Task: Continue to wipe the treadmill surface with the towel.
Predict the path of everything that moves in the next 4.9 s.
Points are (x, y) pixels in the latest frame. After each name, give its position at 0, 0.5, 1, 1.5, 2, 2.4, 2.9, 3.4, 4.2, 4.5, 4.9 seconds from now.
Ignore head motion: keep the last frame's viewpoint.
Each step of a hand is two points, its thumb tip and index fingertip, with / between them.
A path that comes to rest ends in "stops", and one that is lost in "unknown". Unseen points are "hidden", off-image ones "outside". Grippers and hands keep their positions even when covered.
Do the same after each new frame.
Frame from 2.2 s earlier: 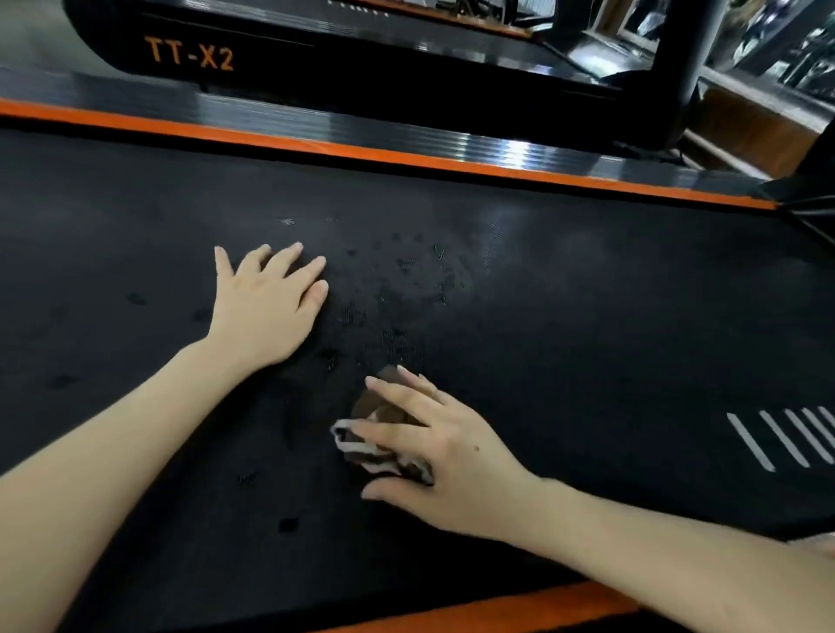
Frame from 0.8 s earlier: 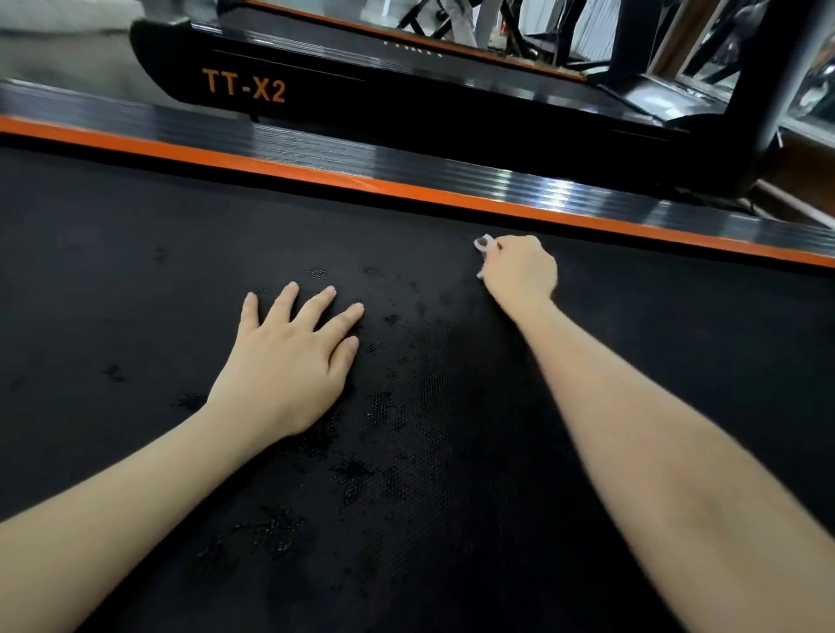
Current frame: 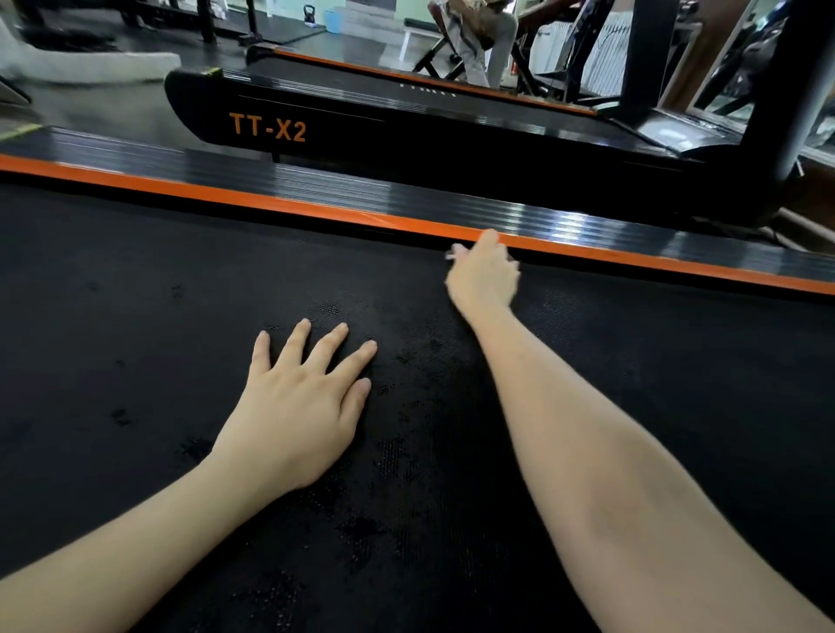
brown towel with white trim: (467, 258) (543, 306) (525, 532) outside outside (369, 528) (216, 623) outside outside outside outside
left hand: (368, 381)/(365, 352) (369, 373)/(371, 333) (331, 365)/(327, 328) (276, 438)/(277, 390) (246, 509)/(260, 436) (125, 486)/(166, 419) (146, 475)/(196, 407) (139, 480)/(195, 411) (151, 470)/(195, 413) (150, 468)/(191, 412) (140, 466)/(184, 411)
right hand: (462, 246)/(484, 248) (546, 311)/(543, 306) (547, 547)/(509, 503) outside outside (358, 540)/(347, 502) outside/(200, 578) outside outside outside outside

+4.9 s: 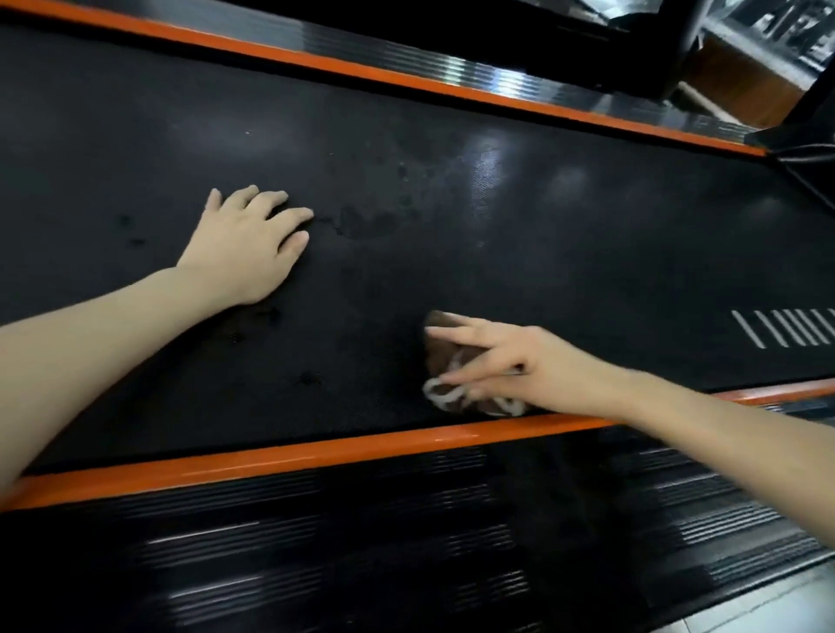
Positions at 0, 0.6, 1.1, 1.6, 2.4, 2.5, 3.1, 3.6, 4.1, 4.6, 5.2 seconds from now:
brown towel with white trim: (459, 368) (333, 369) (387, 260) (412, 150) (362, 206) (367, 186) (389, 130) (313, 91) (329, 151) (459, 228) (468, 244)
left hand: (300, 230)/(304, 207) (308, 231)/(301, 217) (304, 233)/(302, 219) (304, 167)/(298, 143) (303, 167)/(298, 140) (303, 167)/(299, 141) (301, 165)/(300, 138) (301, 163)/(299, 140) (275, 153)/(281, 139) (237, 237)/(239, 208) (235, 255)/(237, 214)
right hand: (463, 392)/(438, 375) (321, 399)/(302, 388) (373, 275)/(364, 260) (405, 152)/(398, 143) (363, 224)/(347, 215) (368, 187)/(353, 179) (389, 117)/(381, 117) (307, 89)/(313, 87) (332, 160)/(323, 146) (457, 228)/(444, 217) (468, 252)/(455, 230)

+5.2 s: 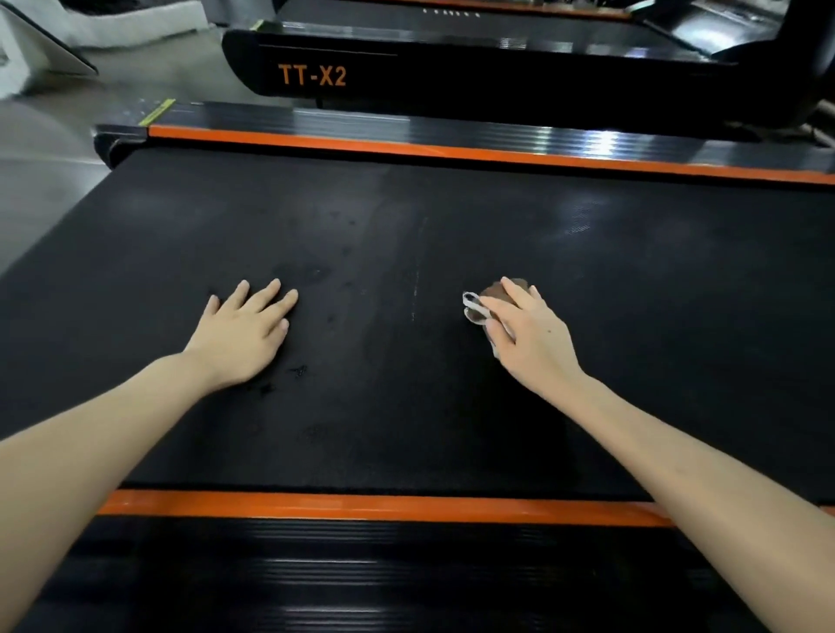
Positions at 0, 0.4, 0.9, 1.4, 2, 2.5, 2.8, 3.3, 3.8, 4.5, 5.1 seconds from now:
brown towel with white trim: (493, 308) (451, 309) (377, 315) (325, 293) (253, 363) (316, 386) (320, 379) (338, 232) (354, 223) (369, 175) (320, 171)
left hand: (283, 317)/(291, 283) (276, 317)/(294, 287) (226, 304)/(256, 274) (217, 282)/(242, 249) (226, 279)/(242, 250) (214, 292)/(238, 263) (235, 256)/(253, 232) (239, 261)/(253, 246) stops
right hand: (491, 317)/(482, 295) (447, 307)/(444, 290) (375, 311)/(363, 294) (310, 297)/(317, 281) (246, 380)/(249, 356) (308, 392)/(300, 351) (304, 406)/(296, 372) (332, 224)/(333, 224) (343, 216)/(352, 217) (345, 175)/(367, 179) (304, 173)/(319, 168)

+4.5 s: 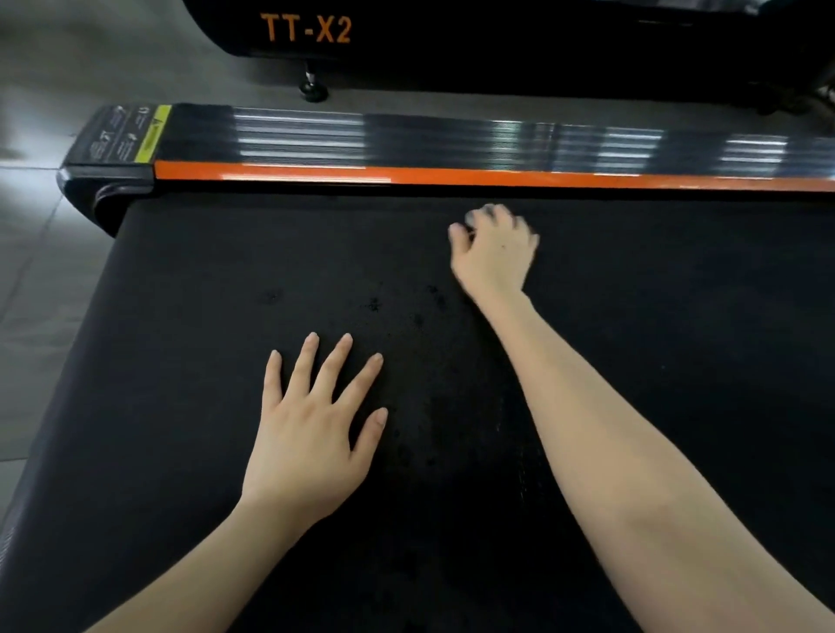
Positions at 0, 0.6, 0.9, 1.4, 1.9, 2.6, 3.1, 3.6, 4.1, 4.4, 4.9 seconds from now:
brown towel with white trim: (483, 224) (409, 217) (471, 245) (565, 458) (537, 620) (498, 630) (387, 353) (342, 498) (316, 382) (338, 218) (485, 397)
left hand: (380, 407)/(372, 361) (378, 405)/(371, 359) (377, 405)/(370, 357) (370, 403)/(370, 351) (224, 565)/(223, 490) (209, 586)/(219, 500) (260, 446)/(258, 385) stops
right hand: (455, 229)/(471, 225) (392, 224)/(403, 209) (465, 255)/(464, 241) (555, 482)/(541, 445) outside/(510, 594) outside/(452, 601) (373, 370)/(380, 327) (339, 536)/(324, 500) (315, 405)/(306, 371) (324, 214)/(332, 210) (482, 412)/(481, 377)

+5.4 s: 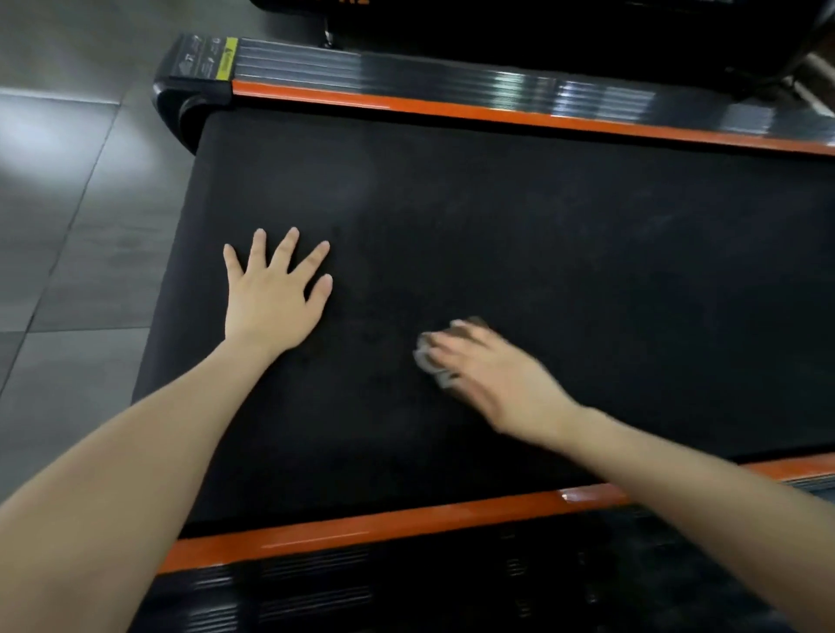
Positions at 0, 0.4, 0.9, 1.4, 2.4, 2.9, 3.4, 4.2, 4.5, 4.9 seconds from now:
brown towel with white trim: (446, 354) (484, 321) (430, 363) (505, 401) (320, 241) (321, 359) (328, 187) (316, 201) (332, 120) (397, 131)
left hand: (327, 275)/(322, 242) (326, 275)/(317, 244) (280, 329)/(277, 289) (288, 342)/(287, 299) (236, 302)/(230, 255) (255, 245)/(240, 208) (253, 247)/(242, 210) (251, 244)/(245, 216) (253, 249)/(245, 224) (251, 241)/(244, 212)
right hand: (446, 376)/(437, 351) (483, 343)/(475, 320) (438, 383)/(404, 362) (508, 421)/(476, 382) (313, 240)/(320, 219) (285, 384)/(303, 334) (313, 187)/(329, 165) (313, 202)/(318, 188) (316, 124)/(333, 119) (391, 129)/(402, 130)

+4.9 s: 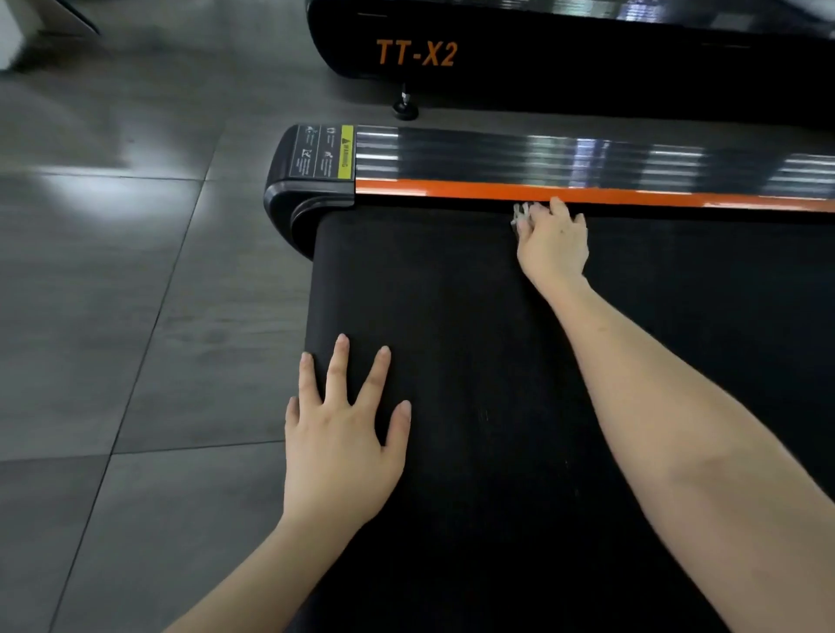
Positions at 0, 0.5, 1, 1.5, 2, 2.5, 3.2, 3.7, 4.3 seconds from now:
brown towel with white trim: (530, 219) (486, 529) (411, 528) (359, 386) (374, 219) (326, 269) outside outside outside
left hand: (406, 401)/(383, 348) (348, 389)/(303, 349) (321, 434)/(299, 397) (310, 454)/(287, 415) (307, 455)/(286, 416) (309, 453)/(290, 413) (337, 605)/(354, 525) outside outside
right hand: (528, 220)/(535, 218) (476, 574)/(460, 518) (402, 571)/(392, 515) (358, 408)/(353, 372) (366, 222)/(371, 214) (322, 282)/(319, 266) (528, 632)/(486, 542) outside/(551, 591) (704, 632)/(651, 554)

